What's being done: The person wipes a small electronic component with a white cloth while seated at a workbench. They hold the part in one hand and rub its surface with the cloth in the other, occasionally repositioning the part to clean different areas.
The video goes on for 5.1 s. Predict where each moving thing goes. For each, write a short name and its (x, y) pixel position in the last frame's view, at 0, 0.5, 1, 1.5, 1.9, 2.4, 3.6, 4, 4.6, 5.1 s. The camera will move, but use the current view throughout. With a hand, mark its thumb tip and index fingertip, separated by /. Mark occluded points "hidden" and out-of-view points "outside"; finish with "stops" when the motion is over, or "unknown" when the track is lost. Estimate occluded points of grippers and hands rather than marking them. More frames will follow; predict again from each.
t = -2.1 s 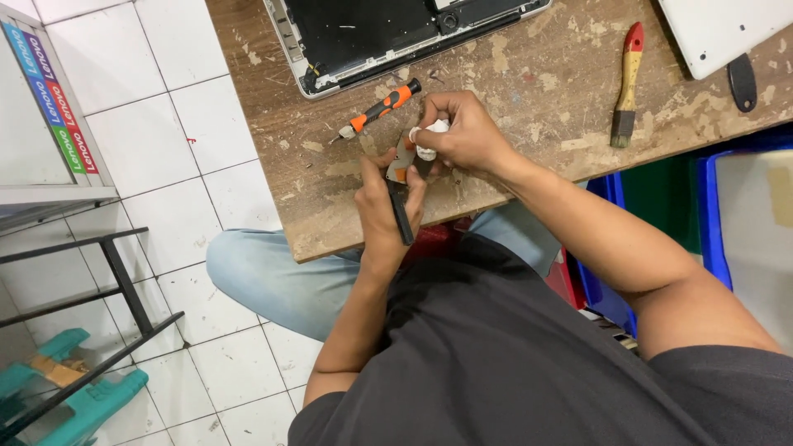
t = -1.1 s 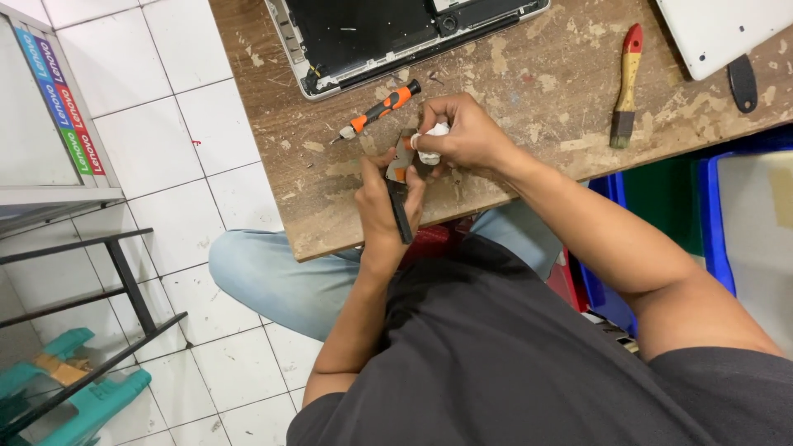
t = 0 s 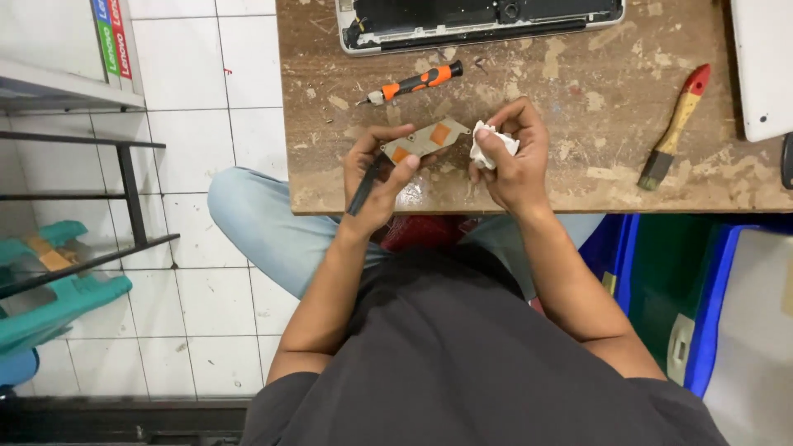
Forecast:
laptop heatsink with copper pads and black fins: (399, 155) (404, 162) (405, 163) (413, 151) (415, 149) (412, 146) (414, 149) (416, 152) (415, 153) (429, 168)
crumpled white cloth: (493, 145) (481, 159) (476, 166) (489, 132) (464, 123) (473, 115) (474, 134) (475, 136) stops
left hand: (423, 153)/(414, 123) (421, 160)/(414, 132) (422, 160)/(417, 138) (430, 146)/(431, 126) (433, 146)/(435, 127) (434, 146)/(434, 128) (430, 152)/(436, 127) (429, 154)/(436, 130) (429, 153)/(435, 130) (439, 160)/(442, 127)
right hand: (479, 125)/(490, 124) (465, 145)/(476, 137) (459, 154)/(469, 150) (465, 130)/(473, 123) (446, 127)/(447, 116) (454, 127)/(454, 123) (454, 141)/(453, 132) (457, 145)/(457, 139) (454, 139)/(454, 132) (456, 137)/(460, 133)

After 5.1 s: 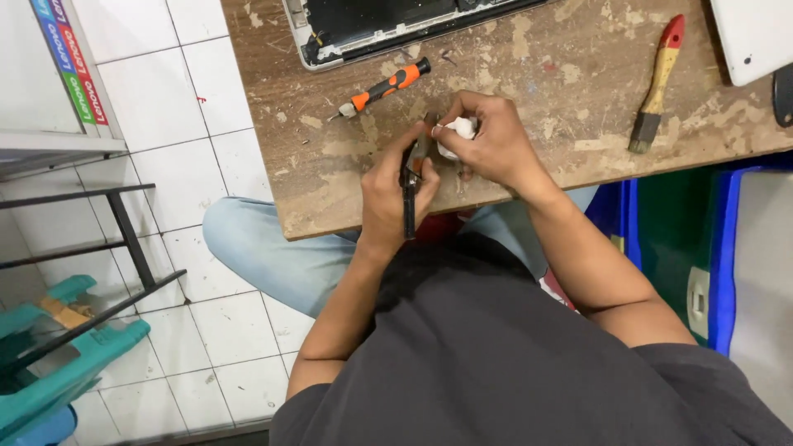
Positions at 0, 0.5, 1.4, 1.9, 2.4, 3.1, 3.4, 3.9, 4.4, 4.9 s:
left hand: (422, 160)/(419, 128) (419, 161)/(415, 133) (419, 161)/(413, 138) stops
right hand: (436, 134)/(440, 129) (431, 126)/(436, 121) (428, 132)/(434, 126) (424, 133)/(433, 125) (422, 132)/(430, 126) (418, 139)/(424, 131) (419, 140)/(425, 135) (419, 135)/(425, 129) stops

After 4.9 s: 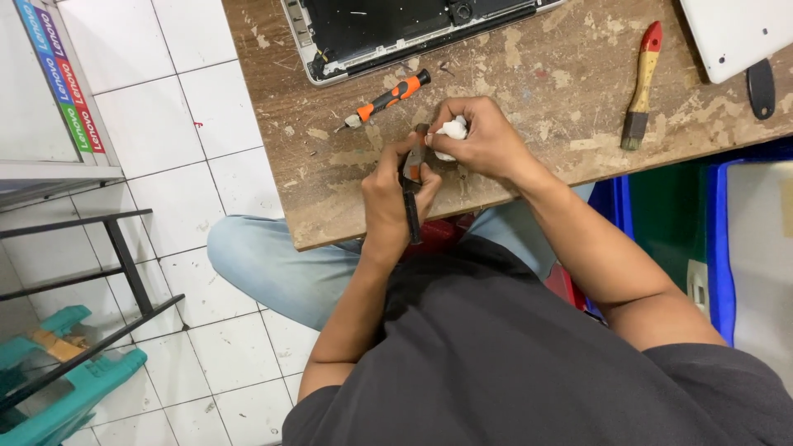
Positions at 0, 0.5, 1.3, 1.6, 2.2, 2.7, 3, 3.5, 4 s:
laptop heatsink with copper pads and black fins: (411, 177) (414, 179) (413, 179) (414, 179) (413, 179) (413, 179) (413, 179) (411, 177) (397, 215)
crumpled white cloth: (450, 134) (452, 134) (451, 134) (452, 137) (450, 131) (449, 131) (451, 135) (468, 126) (488, 130)
left hand: (421, 170)/(413, 144) (423, 170)/(415, 148) (422, 172)/(414, 150) (422, 171)/(415, 148) (421, 171)/(414, 150) (422, 172)/(415, 150) (423, 171)/(416, 149) (424, 170)/(417, 143) (430, 204)/(424, 171)
right hand: (423, 139)/(431, 134) (426, 142)/(432, 137) (424, 139)/(432, 136) (422, 145)/(431, 141) (423, 138)/(431, 135) (422, 137)/(430, 134) (423, 142)/(433, 139) (444, 115)/(452, 118) (464, 116)/(468, 115)

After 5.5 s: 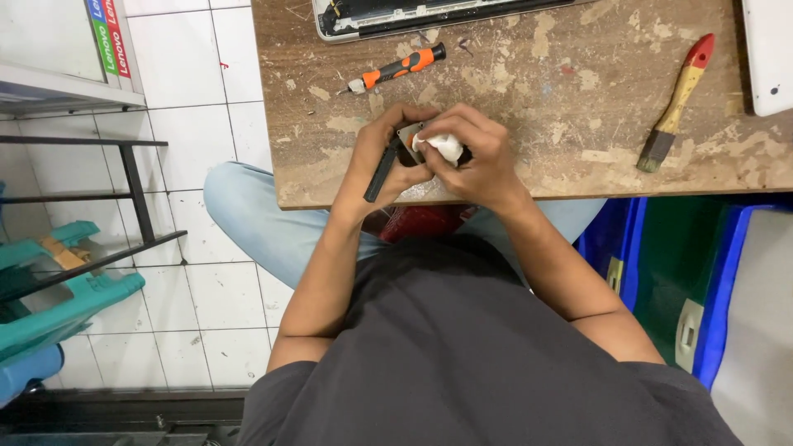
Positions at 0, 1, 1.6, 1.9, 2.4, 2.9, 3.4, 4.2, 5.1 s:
crumpled white cloth: (444, 147) (429, 155) (430, 155) (431, 155) (432, 145) (436, 152) (431, 154) (434, 141) (440, 152)
left hand: (438, 155)/(434, 111) (433, 162)/(427, 128) (438, 163)/(428, 129) stops
right hand: (418, 144)/(417, 138) (419, 146)/(407, 140) (421, 148)/(405, 143) (421, 146)/(403, 144) (426, 140)/(406, 137) (428, 146)/(409, 142) (422, 147)/(408, 143) (412, 150)/(410, 143) (411, 163)/(418, 154)

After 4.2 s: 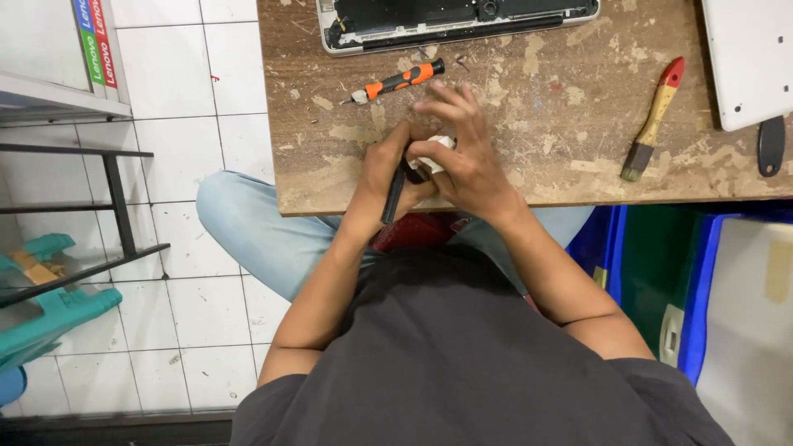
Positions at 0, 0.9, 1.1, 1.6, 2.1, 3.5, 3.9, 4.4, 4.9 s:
crumpled white cloth: (434, 152) (439, 163) (444, 151) (469, 139) (435, 176) (436, 172) (457, 142) (449, 152) (447, 161)
right hand: (413, 160)/(411, 154) (412, 173)/(418, 165) (425, 154)/(422, 151) (449, 133)/(449, 134) (416, 170)/(420, 161) (414, 170)/(416, 162) (435, 136)/(435, 134) (423, 148)/(426, 146) (420, 159)/(425, 157)

